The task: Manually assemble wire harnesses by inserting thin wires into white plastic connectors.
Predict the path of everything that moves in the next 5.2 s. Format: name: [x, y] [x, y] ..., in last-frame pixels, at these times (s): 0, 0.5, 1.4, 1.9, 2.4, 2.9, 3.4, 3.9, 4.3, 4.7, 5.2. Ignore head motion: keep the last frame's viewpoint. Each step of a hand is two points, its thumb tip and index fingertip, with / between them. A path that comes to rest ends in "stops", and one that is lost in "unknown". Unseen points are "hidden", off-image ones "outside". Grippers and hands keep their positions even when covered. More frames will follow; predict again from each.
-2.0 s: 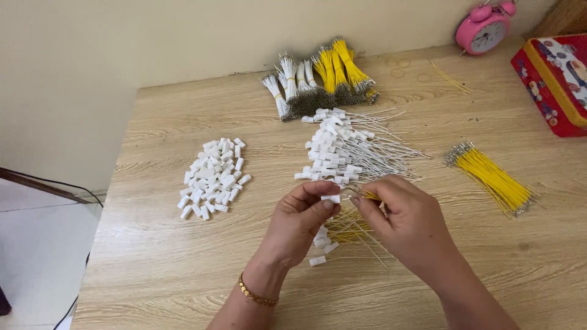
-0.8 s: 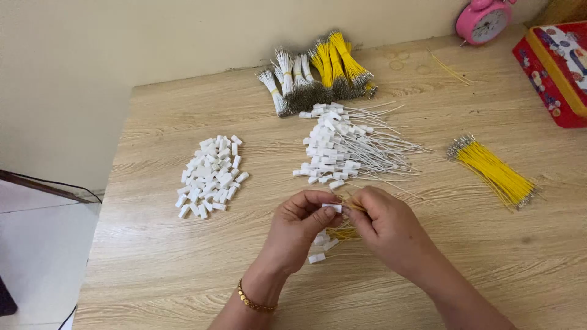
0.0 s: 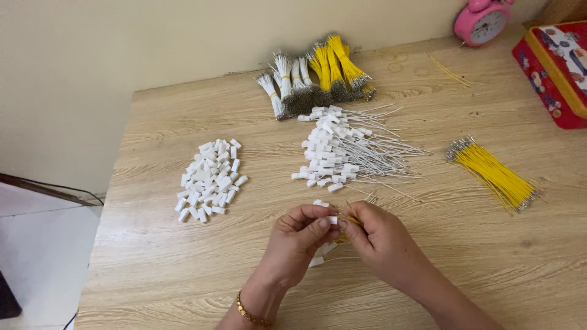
small bunch of yellow wires: [352, 219] [347, 212] [376, 177] [380, 179] [373, 185] [376, 171] [369, 188] [369, 188] [367, 193] stops
white connector with wire: hidden hidden hidden [336, 172] [336, 187] [334, 188] [335, 194] [334, 190] [335, 191] [338, 194] [338, 196]
left hand: [325, 223]/[329, 213] [327, 229]/[333, 220] [329, 174]/[330, 165] [335, 181]/[342, 176] [337, 189]/[338, 185] [335, 193]/[339, 188] [336, 195]/[340, 187] [330, 189]/[332, 179] [328, 187]/[335, 183] [326, 188]/[335, 187] [327, 189]/[333, 190]
right hand: [346, 228]/[347, 229] [347, 220]/[353, 233] [367, 182]/[360, 184] [367, 185]/[365, 184] [353, 195]/[352, 190] [369, 173]/[364, 180] [353, 197]/[351, 194] [357, 200]/[358, 193] [355, 201]/[355, 194] [358, 201]/[358, 194] [357, 203]/[353, 202]

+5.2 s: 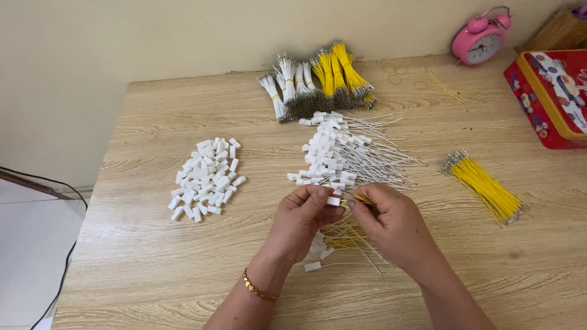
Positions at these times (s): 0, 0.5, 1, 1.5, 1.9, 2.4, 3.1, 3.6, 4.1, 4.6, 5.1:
small bunch of yellow wires: [361, 198] [358, 201] [385, 187] [426, 179] [412, 185] [363, 199] [358, 196] [345, 200] [375, 187] [378, 185] [364, 194]
white connector with wire: hidden hidden hidden hidden [347, 169] [333, 199] [331, 202] [331, 205] hidden hidden hidden
white connector with wire: hidden hidden hidden hidden hidden hidden hidden hidden hidden [299, 180] [315, 189]
left hand: [323, 193]/[329, 194] [324, 191]/[327, 198] [326, 205]/[324, 200] [345, 177]/[344, 170] [350, 176]/[353, 165] [327, 197]/[334, 190] [323, 198]/[330, 194] [323, 201]/[329, 197] [312, 214]/[312, 205] [300, 187]/[299, 178] [317, 194]/[321, 180]
right hand: [354, 208]/[349, 207] [349, 207]/[347, 207] [390, 183]/[376, 181] [415, 179]/[408, 179] [398, 188]/[394, 186] [355, 207]/[352, 204] [352, 204]/[344, 204] [340, 208]/[337, 208] [374, 189]/[364, 187] [369, 194]/[364, 187] [348, 200]/[347, 195]

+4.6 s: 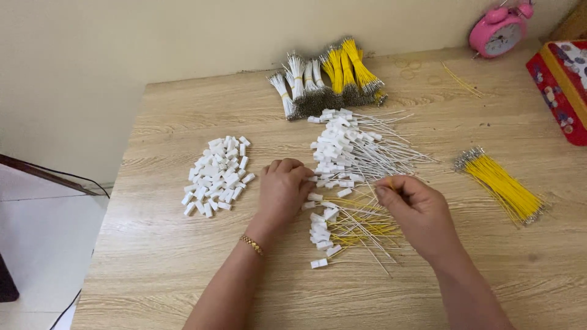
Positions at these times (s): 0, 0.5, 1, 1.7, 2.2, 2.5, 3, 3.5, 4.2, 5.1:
small bunch of yellow wires: [391, 184] [376, 194] [368, 196] [364, 196] [356, 200] [376, 185] [380, 184] [386, 193] [373, 201] [363, 201]
white connector with wire: [311, 179] [325, 188] [332, 194] [333, 198] [336, 204] [328, 197] hidden hidden hidden hidden
white connector with wire: hidden hidden [303, 175] [303, 175] [303, 175] [303, 175] [303, 175] [306, 171] [336, 202] [338, 203]
left hand: [312, 185]/[311, 176] [327, 193]/[331, 179] [332, 196]/[335, 184] [333, 202]/[337, 190] [341, 206]/[344, 196] [328, 201]/[333, 193] [332, 198]/[331, 194] [304, 178]/[303, 168] [337, 201]/[340, 194] [330, 199]/[337, 193]
right hand: [381, 193]/[376, 186] [359, 199]/[358, 195] [358, 204]/[356, 205] [361, 205]/[358, 204] [353, 207]/[353, 208] [381, 188]/[367, 183] [377, 193]/[376, 188] [374, 197]/[373, 191] [360, 206]/[355, 199] [357, 210]/[352, 207]

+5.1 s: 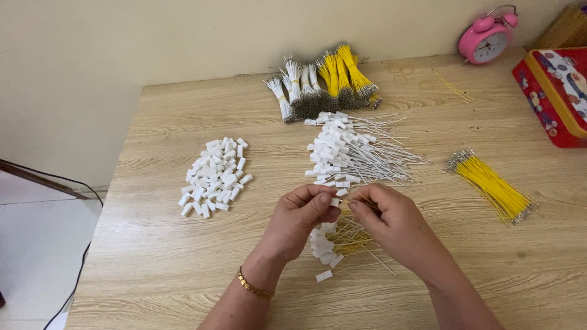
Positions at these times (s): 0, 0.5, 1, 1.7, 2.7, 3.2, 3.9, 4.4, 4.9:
small bunch of yellow wires: [360, 201] [360, 204] [350, 202] [382, 189] [354, 204] [351, 205] hidden hidden hidden
white connector with wire: hidden hidden hidden [341, 145] [334, 201] [338, 204] [336, 206] hidden hidden
left hand: [327, 199]/[334, 193] [329, 200]/[335, 194] [333, 201]/[333, 197] [336, 149]/[339, 143] [325, 202]/[330, 191] [327, 204]/[331, 195] [332, 211]/[337, 202] [313, 193]/[320, 183] [368, 251]/[353, 208]
right hand: [354, 209]/[349, 207] [355, 213]/[350, 208] [351, 209]/[345, 208] [377, 197]/[373, 191] [357, 210]/[352, 206] [346, 208]/[342, 210] [450, 170]/[446, 168] [484, 170]/[486, 169] [500, 163]/[507, 162]

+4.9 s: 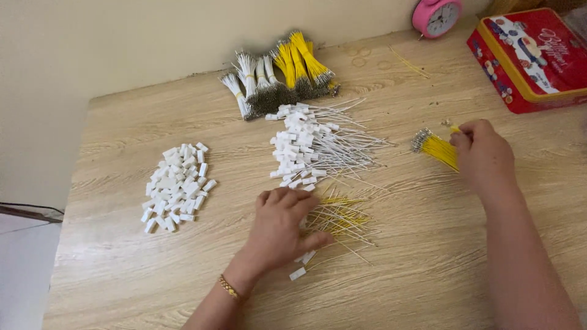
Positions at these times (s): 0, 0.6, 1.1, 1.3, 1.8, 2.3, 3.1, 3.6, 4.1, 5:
small bunch of yellow wires: [454, 128] [458, 130] [337, 207] [356, 185] [368, 178] [363, 181] [336, 189] [332, 190] [339, 197] [337, 197]
pile of assembled wire harnesses: [321, 225] [321, 237] [322, 253] [313, 255] stops
left hand: [336, 240]/[319, 198] [317, 242]/[327, 221] [328, 275]/[320, 225] [309, 195]/[312, 181] [316, 178]/[310, 168] [324, 175]/[323, 169] [310, 205]/[314, 202] [307, 203]/[313, 205] [293, 186]/[307, 194] [294, 190]/[308, 194]
right hand: [457, 136]/[464, 135] [453, 135]/[456, 129] [335, 215]/[335, 213] [352, 195]/[351, 192] [362, 189]/[357, 187] [354, 194]/[351, 189] [331, 200]/[328, 201] [329, 198]/[324, 206] [327, 209]/[327, 204] [325, 210]/[329, 206]

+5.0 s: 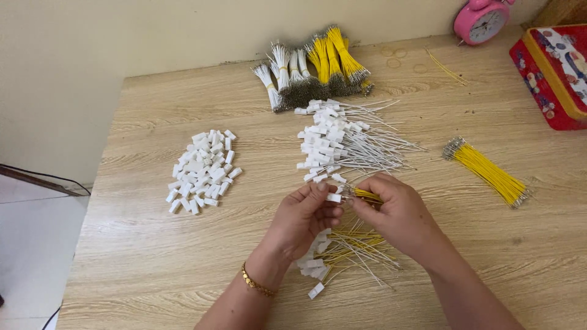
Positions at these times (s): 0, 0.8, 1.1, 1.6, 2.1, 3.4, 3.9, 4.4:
small bunch of yellow wires: [365, 194] [344, 208] [390, 174] [404, 164] [364, 180] [372, 178] [398, 168] [381, 182]
white connector with wire: [334, 197] [328, 213] hidden hidden hidden hidden hidden hidden
white connector with wire: hidden hidden hidden [329, 159] [326, 182] [328, 203] hidden hidden
left hand: [322, 183]/[334, 189] [316, 203]/[322, 207] [318, 224]/[322, 221] [326, 165]/[328, 157] [319, 183]/[328, 176] [325, 206]/[326, 203] [341, 180]/[343, 175] [337, 196]/[345, 184]
right hand: [352, 205]/[356, 202] [343, 215]/[338, 216] [383, 182]/[372, 183] [392, 171]/[389, 168] [353, 190]/[351, 183] [370, 188]/[358, 190] [391, 179]/[389, 176] [368, 189]/[364, 185]

